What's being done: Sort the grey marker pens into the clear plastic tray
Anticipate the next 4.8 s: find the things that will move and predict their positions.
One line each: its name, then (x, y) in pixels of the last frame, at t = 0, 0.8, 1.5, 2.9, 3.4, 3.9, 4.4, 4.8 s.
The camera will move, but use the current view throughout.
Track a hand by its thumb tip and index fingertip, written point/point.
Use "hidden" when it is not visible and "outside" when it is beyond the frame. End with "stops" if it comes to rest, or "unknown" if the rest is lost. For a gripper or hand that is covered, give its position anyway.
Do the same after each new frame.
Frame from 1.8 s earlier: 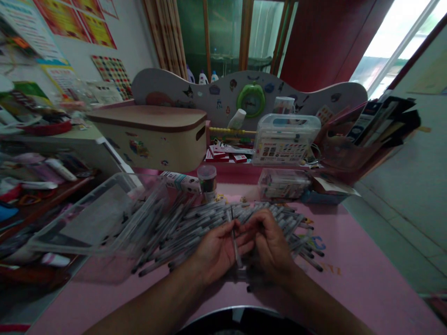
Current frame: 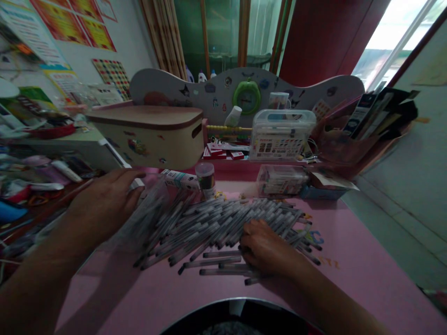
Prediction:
grey marker pen: hidden (240, 213) (238, 212) (235, 215) (236, 216) (236, 214) (242, 220) (242, 225)
left hand: (150, 192)/(154, 176) (243, 215)/(242, 211) (239, 213)/(237, 212) (230, 205)/(227, 203) (231, 206)/(226, 205) (232, 208)/(227, 206) (231, 238)/(236, 232) (233, 243)/(234, 234)
right hand: (246, 251)/(247, 254) (242, 222)/(236, 217) (240, 220)/(234, 228) (242, 223)/(241, 234) (242, 224)/(238, 233) (245, 222)/(243, 230) (246, 235)/(243, 232) (247, 242)/(245, 236)

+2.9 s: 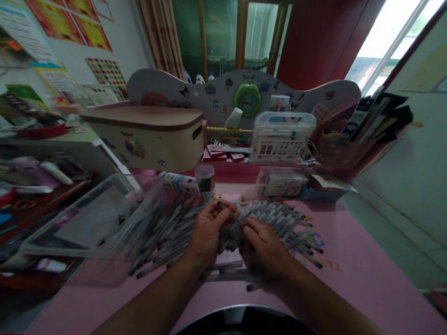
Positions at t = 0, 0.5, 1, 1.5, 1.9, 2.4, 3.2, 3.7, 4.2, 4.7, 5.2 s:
grey marker pen: (237, 219) (237, 219) (238, 217) (243, 223) (243, 229) (238, 219) (235, 218) (221, 241) (225, 214) stops
left hand: (231, 208)/(228, 206) (233, 210)/(227, 209) (233, 211)/(228, 209) (232, 243)/(237, 236) (234, 247)/(236, 238) (233, 217)/(230, 212) (232, 210)/(230, 211) (238, 224)/(238, 224) (233, 211)/(233, 211) stops
right hand: (243, 227)/(242, 238) (244, 228)/(240, 237) (246, 225)/(245, 233) (248, 239)/(244, 235) (249, 246)/(247, 240) (248, 227)/(247, 234) (246, 225)/(238, 223) (248, 216)/(248, 230) unknown

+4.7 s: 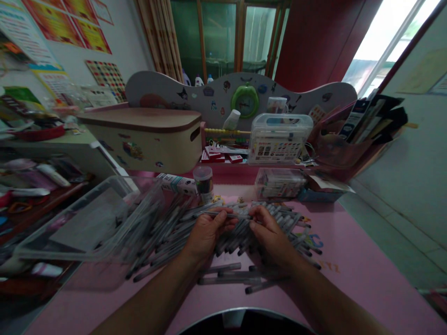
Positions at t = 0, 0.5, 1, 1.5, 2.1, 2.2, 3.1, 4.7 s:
grey marker pen: (223, 215) (224, 215) (223, 213) (222, 211) (202, 201) (191, 201) (234, 240) hidden
thin black pen refill: hidden hidden hidden hidden (240, 210) (252, 193) (238, 233) hidden
left hand: (230, 211)/(231, 213) (231, 212)/(231, 213) (231, 209)/(231, 210) (228, 207)/(229, 208) (199, 193)/(206, 200) (196, 193)/(199, 195) (235, 217)/(241, 217) (148, 196)/(150, 191)
right hand: (250, 219)/(250, 221) (253, 215)/(251, 222) (250, 215)/(251, 224) (251, 219)/(255, 218) (257, 212)/(264, 221) (268, 204)/(274, 215) (240, 224)/(230, 217) (255, 220)/(247, 216)

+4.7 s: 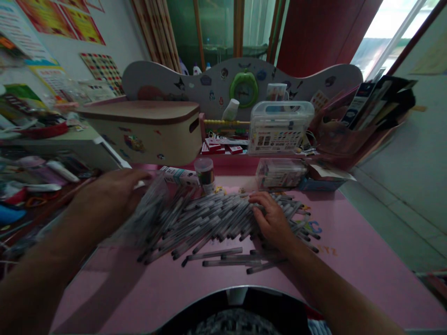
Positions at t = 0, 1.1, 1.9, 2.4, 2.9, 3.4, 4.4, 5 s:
grey marker pen: (215, 253) hidden (241, 200) (238, 201) (237, 201) (226, 203) stops
left hand: (152, 187)/(154, 182) (227, 209)/(234, 199) (243, 202)/(247, 206) (244, 201)/(247, 205) (242, 200)/(247, 203) (230, 191)/(232, 190) (235, 198)/(236, 200) (233, 198)/(234, 200)
right hand: (256, 208)/(247, 204) (246, 212)/(240, 212) (244, 211)/(232, 203) (244, 209)/(231, 206) (243, 213)/(232, 214) (255, 202)/(249, 202) (252, 203)/(254, 211) (253, 202)/(253, 211)

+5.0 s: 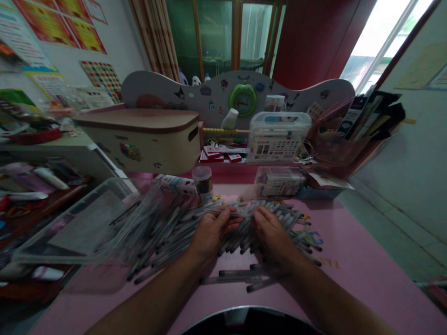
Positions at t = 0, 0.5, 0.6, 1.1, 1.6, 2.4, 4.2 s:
grey marker pen: (226, 214) (227, 214) (226, 212) (218, 211) (192, 202) (236, 239) hidden
thin black pen refill: hidden hidden hidden (243, 215) (246, 199) (241, 220) hidden
left hand: (233, 209)/(234, 210) (233, 209)/(233, 211) (232, 208)/(233, 210) (226, 205)/(228, 208) (193, 192)/(196, 198) (239, 222)/(245, 221) (120, 183)/(114, 181)
right hand: (253, 213)/(253, 222) (252, 213)/(253, 225) (252, 212)/(252, 215) (254, 220)/(258, 216) (266, 206)/(271, 214) (253, 226)/(244, 215) (256, 221)/(249, 208)

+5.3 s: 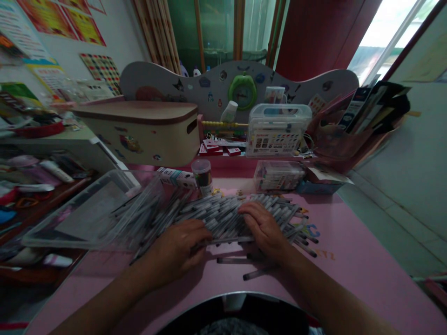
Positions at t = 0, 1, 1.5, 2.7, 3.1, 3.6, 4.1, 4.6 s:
grey marker pen: (229, 240) (237, 206) (231, 204) (228, 205) (227, 207) (228, 208) (226, 207) (225, 206)
left hand: (201, 246)/(209, 245) (242, 209)/(243, 205) (228, 198)/(229, 198) (232, 202)/(234, 204) (230, 202)/(232, 204) (231, 203)/(232, 205) (230, 203)/(231, 205) (227, 201)/(227, 202)
right hand: (245, 216)/(236, 216) (244, 216)/(231, 202) (244, 213)/(239, 206) (253, 206)/(251, 209) (249, 208)/(249, 210) (250, 206)/(251, 220) (248, 207)/(249, 215) (246, 208)/(249, 214)

